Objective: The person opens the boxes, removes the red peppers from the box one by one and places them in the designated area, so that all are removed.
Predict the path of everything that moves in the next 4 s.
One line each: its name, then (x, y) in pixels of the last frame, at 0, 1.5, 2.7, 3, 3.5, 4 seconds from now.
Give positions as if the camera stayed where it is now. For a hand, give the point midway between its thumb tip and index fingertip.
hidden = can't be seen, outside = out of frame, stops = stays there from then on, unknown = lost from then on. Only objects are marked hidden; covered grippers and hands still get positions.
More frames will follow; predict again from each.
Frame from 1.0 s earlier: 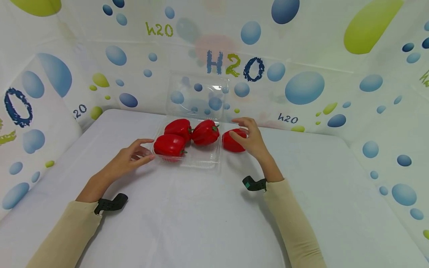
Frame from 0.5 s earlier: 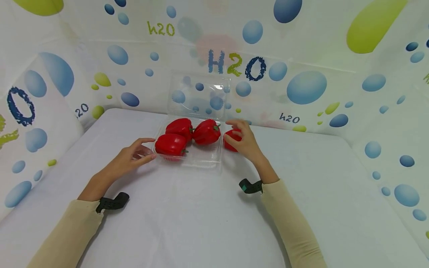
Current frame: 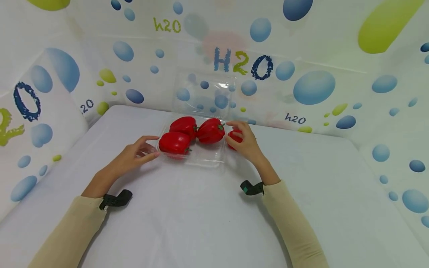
right hand: (221, 131) (212, 130) stops

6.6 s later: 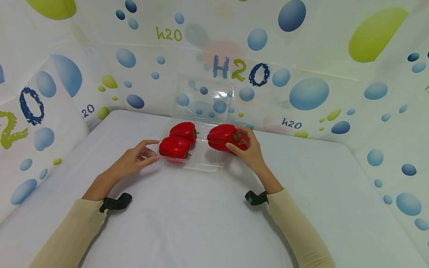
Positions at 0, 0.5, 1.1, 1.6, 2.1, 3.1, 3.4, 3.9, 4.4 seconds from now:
red bell pepper: (222, 138) (228, 138) (233, 139) (236, 141) (237, 142) (241, 146) (241, 147) (242, 150) (241, 153)
right hand: (227, 136) (233, 136) (238, 137) (242, 139) (244, 141) (249, 143) (250, 145) (250, 147) (249, 149)

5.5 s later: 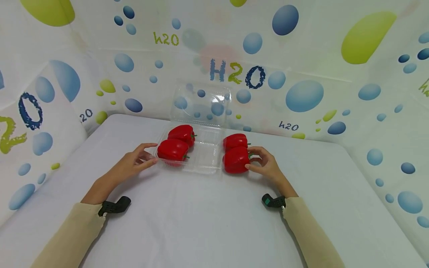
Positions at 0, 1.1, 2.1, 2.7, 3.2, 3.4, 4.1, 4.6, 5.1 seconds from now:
right hand: (243, 157) (243, 156) (244, 153) (240, 152) (240, 150) (240, 149) (232, 152) (224, 156) (216, 154)

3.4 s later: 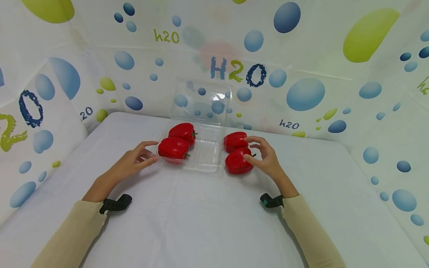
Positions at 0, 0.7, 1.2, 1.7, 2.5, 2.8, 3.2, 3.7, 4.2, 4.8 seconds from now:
right hand: (241, 148) (233, 151) (225, 154) (217, 152) (205, 150) (199, 150) (194, 149) (190, 146) (185, 146) (181, 146)

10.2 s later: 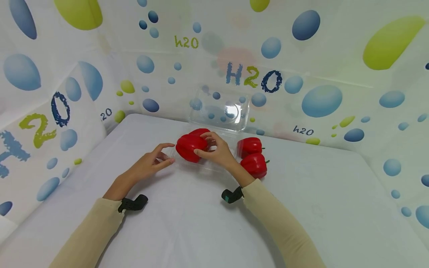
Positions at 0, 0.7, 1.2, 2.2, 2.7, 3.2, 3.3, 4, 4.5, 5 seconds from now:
red bell pepper: (192, 147) (195, 148) (197, 148) (196, 151) (196, 152) (193, 156) (193, 157) (189, 162) (186, 165) (182, 171)
right hand: (194, 144) (197, 144) (199, 144) (200, 147) (200, 148) (199, 151) (198, 152) (195, 157) (192, 161) (188, 167)

